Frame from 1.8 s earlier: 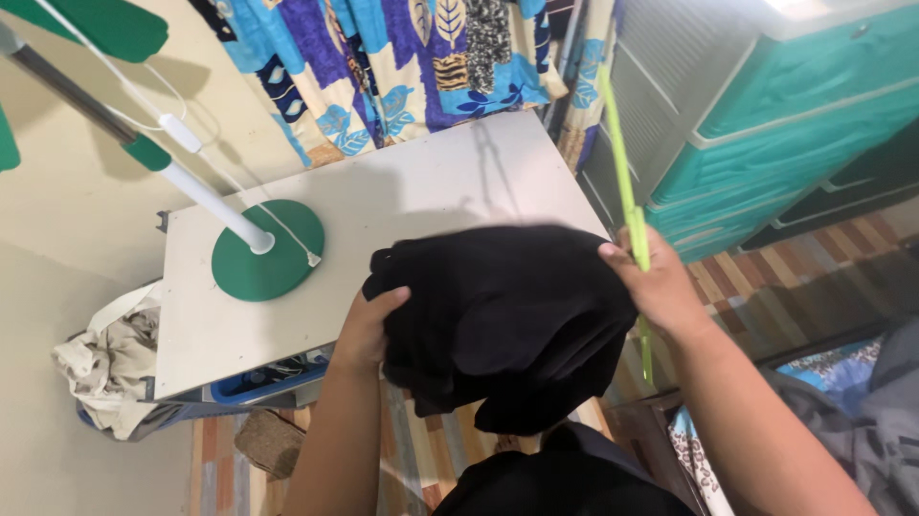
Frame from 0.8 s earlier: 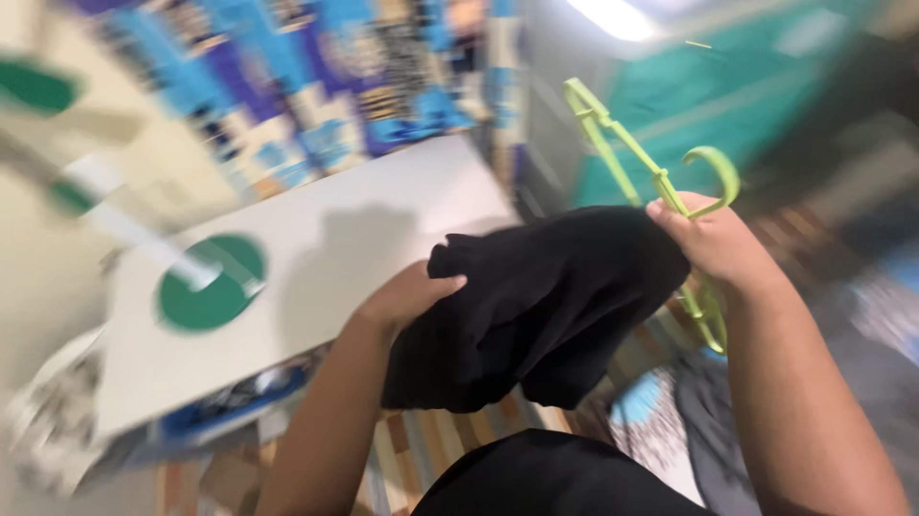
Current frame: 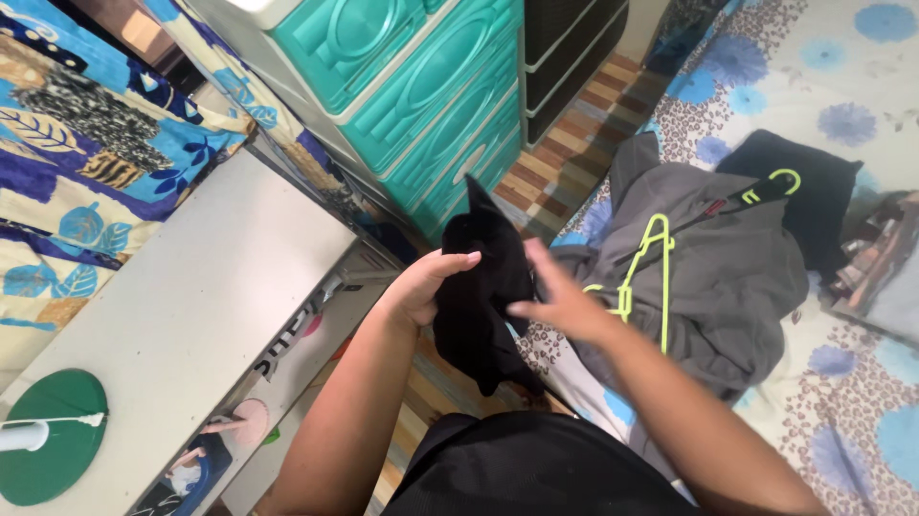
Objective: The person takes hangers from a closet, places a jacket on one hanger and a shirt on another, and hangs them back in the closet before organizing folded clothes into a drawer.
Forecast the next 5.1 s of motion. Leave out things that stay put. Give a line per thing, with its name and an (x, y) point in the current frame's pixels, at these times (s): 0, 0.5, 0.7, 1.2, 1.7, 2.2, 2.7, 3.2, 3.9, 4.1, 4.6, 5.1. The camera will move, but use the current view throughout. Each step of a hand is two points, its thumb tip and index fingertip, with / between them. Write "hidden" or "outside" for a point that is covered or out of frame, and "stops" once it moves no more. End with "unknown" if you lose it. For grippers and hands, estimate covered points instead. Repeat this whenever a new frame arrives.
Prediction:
black garment: (484, 294) (522, 316) (534, 291) (538, 282) (540, 283) (512, 283) (510, 295) (534, 313) (535, 308) (538, 316) (533, 316) (538, 310)
left hand: (473, 256)/(489, 259) (488, 285)/(507, 265) (518, 276)/(519, 257) (522, 286)/(528, 253) (522, 289)/(542, 255) (518, 238)/(530, 249) (515, 254)/(517, 259) (556, 281)/(539, 261) (513, 263)/(514, 239) (539, 281)/(537, 262) (540, 279)/(539, 266) (533, 275)/(520, 265)
right hand: (516, 309)/(532, 247) (575, 313)/(562, 292) (574, 249)/(560, 245) (576, 230)/(566, 220) (570, 253)/(552, 235) (547, 266)/(541, 260) (570, 275)/(564, 273) (578, 244)/(566, 243) (601, 269)/(577, 267) (580, 274)/(577, 258) (559, 276)/(576, 252) (626, 256)/(609, 255)

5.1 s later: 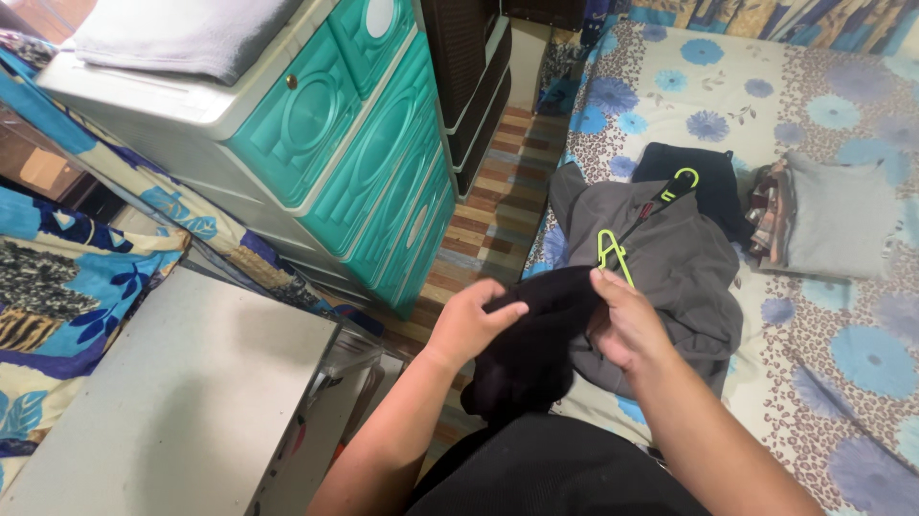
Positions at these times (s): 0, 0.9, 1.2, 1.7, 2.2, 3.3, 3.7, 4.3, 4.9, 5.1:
black garment: (531, 344) (518, 353) (520, 344) (535, 349) (525, 335) (515, 349) (525, 336) (515, 336) (512, 347) (514, 336)
left hand: (519, 312)/(502, 304) (500, 285)/(523, 298) (492, 288)/(488, 309) (542, 328)/(528, 313) (495, 271)/(510, 274) (503, 299)/(513, 290) (509, 296)/(500, 304) (477, 263)/(498, 267) (504, 266)/(520, 275) (503, 271)/(497, 286)
right hand: (597, 274)/(581, 276) (547, 316)/(537, 319) (587, 292)/(568, 292) (577, 291)/(551, 292) (561, 298)/(551, 288) (538, 319)/(537, 319) (576, 294)/(554, 283) (549, 319)/(555, 274) (525, 322)/(530, 309) (564, 287)/(552, 286)

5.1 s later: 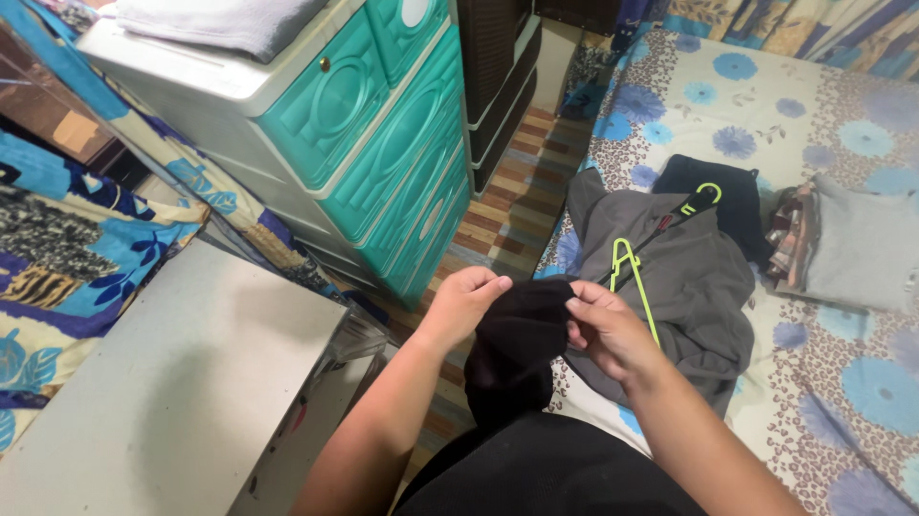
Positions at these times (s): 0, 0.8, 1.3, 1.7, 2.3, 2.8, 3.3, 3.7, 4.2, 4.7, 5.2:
black garment: (517, 344) (525, 333) (516, 350) (514, 361) (522, 333) (516, 320) (499, 287) (505, 254) (519, 245) (518, 265) (511, 291)
left hand: (511, 279)/(503, 293) (523, 286)/(529, 284) (523, 272)/(514, 300) (551, 307)/(547, 300) (500, 306)/(502, 304) (489, 303)/(487, 294) (487, 238)/(497, 241) (436, 112)/(462, 110) (534, 300)/(508, 244) (461, 213)/(474, 213) (504, 232)/(490, 222)
right hand: (570, 299)/(558, 298) (580, 283)/(558, 289) (535, 314)/(543, 311) (529, 332)/(527, 322) (590, 327)/(576, 303) (600, 318)/(596, 313) (618, 251)/(627, 230) (536, 295)/(531, 301) (571, 155)/(547, 161) (562, 211)/(576, 246) (557, 228)/(556, 215)

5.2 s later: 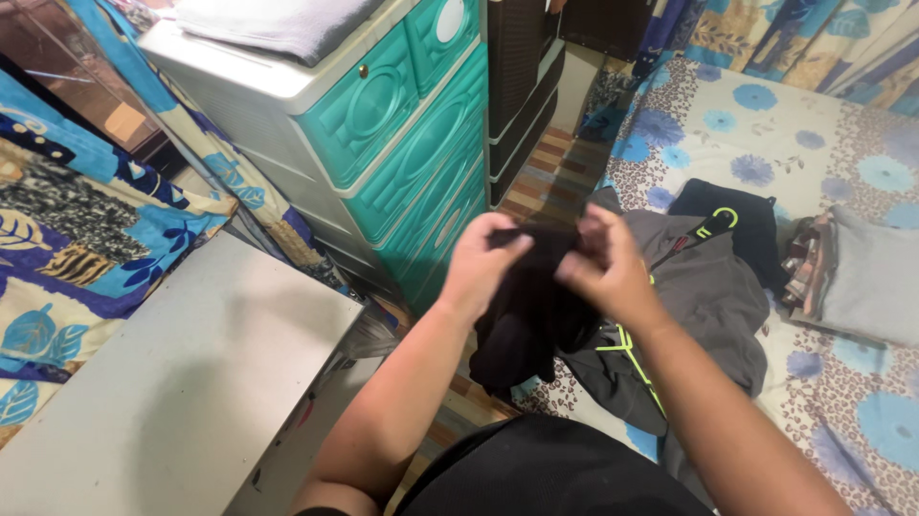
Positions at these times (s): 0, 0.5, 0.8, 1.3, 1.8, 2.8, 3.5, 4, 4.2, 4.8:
black garment: (531, 304) (605, 280) (640, 285) (645, 275) (561, 292) (527, 318) (558, 334) (561, 341) (562, 337) (555, 335)
left hand: (528, 245)/(515, 234) (541, 339)/(541, 288) (582, 326)/(572, 266) (567, 330)/(557, 277) (500, 280)/(506, 290) (529, 269)/(506, 260) (541, 289)/(544, 277) (534, 326)/(532, 297) (546, 312)/(557, 297) (558, 293)/(565, 279)
right hand: (582, 245)/(582, 232) (668, 212)/(646, 180) (757, 248)/(727, 185) (791, 180)/(754, 152) (635, 200)/(686, 187) (567, 261)/(555, 246) (576, 284)/(565, 273) (586, 324)/(575, 311) (588, 303)/(579, 294) (582, 307)/(577, 295)

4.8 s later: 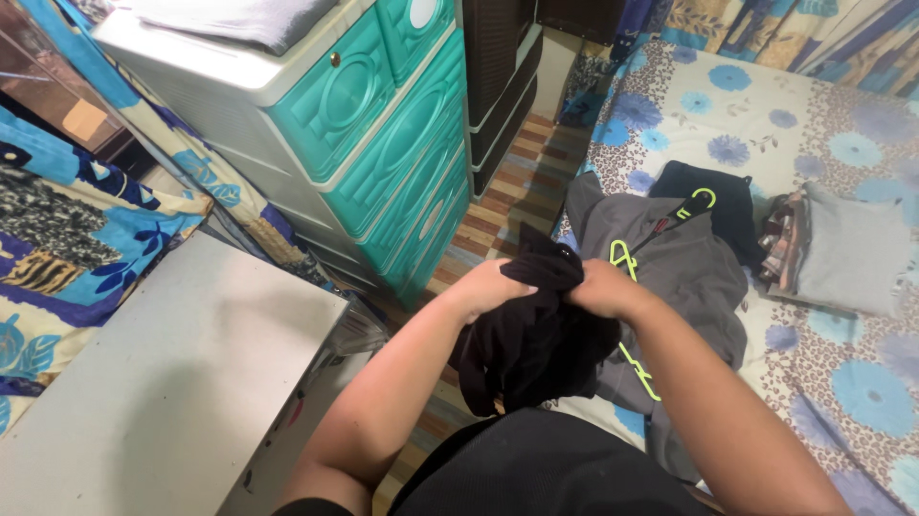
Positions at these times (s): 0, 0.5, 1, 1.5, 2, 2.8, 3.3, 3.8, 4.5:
black garment: (538, 330) (545, 331) (544, 336) (527, 315) (522, 311) (535, 333) (550, 335) (523, 331) (534, 344)
left hand: (539, 288)/(545, 274) (532, 299)/(536, 293) (520, 305)/(526, 294) (525, 290)/(533, 279) (497, 281)/(501, 268) (529, 270)/(530, 283) (535, 316)/(549, 282) (493, 275)/(518, 277) (537, 294)/(525, 303)
right hand: (564, 300)/(558, 289) (560, 290)/(565, 280) (559, 312)/(549, 289) (548, 310)/(539, 304) (579, 286)/(574, 276) (561, 304)/(554, 289) (591, 278)/(576, 279) (566, 300)/(553, 292) (564, 319)/(576, 281)

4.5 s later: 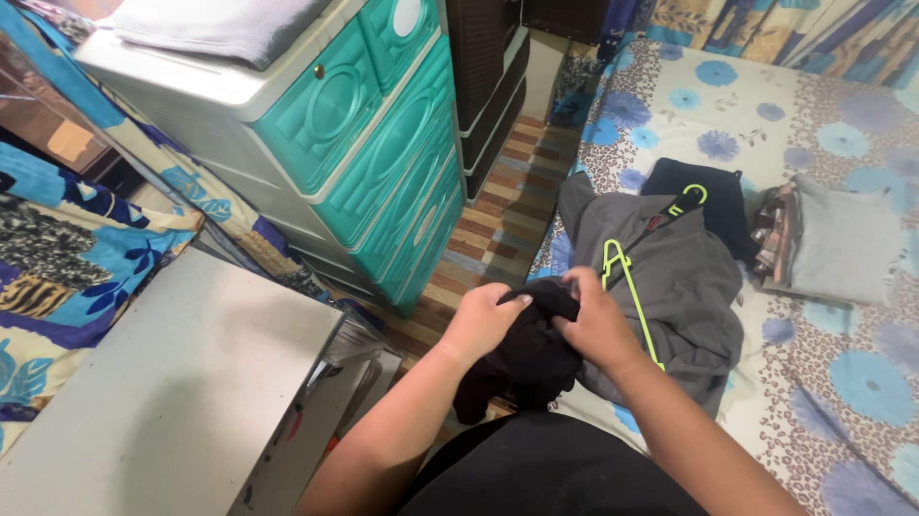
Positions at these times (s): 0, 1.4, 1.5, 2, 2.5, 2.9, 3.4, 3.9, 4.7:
black garment: (528, 347) (529, 343) (529, 347) (526, 335) (534, 346) (518, 351) (517, 353) (517, 355) (504, 361)
left hand: (529, 297)/(518, 306) (533, 316)/(503, 286) (554, 311)/(523, 294) (502, 274)/(521, 271) (527, 310)/(523, 292) (494, 303)/(515, 308) (490, 311)/(517, 320) (500, 296)/(508, 318) (493, 294)/(513, 307)
right hand: (557, 321)/(568, 282) (591, 273)/(615, 287) (568, 279)/(591, 292) (568, 288)/(562, 281) (548, 279)/(545, 268) (558, 315)/(544, 299) (539, 301)/(535, 287) (547, 300)/(550, 297) (513, 340)/(511, 327)

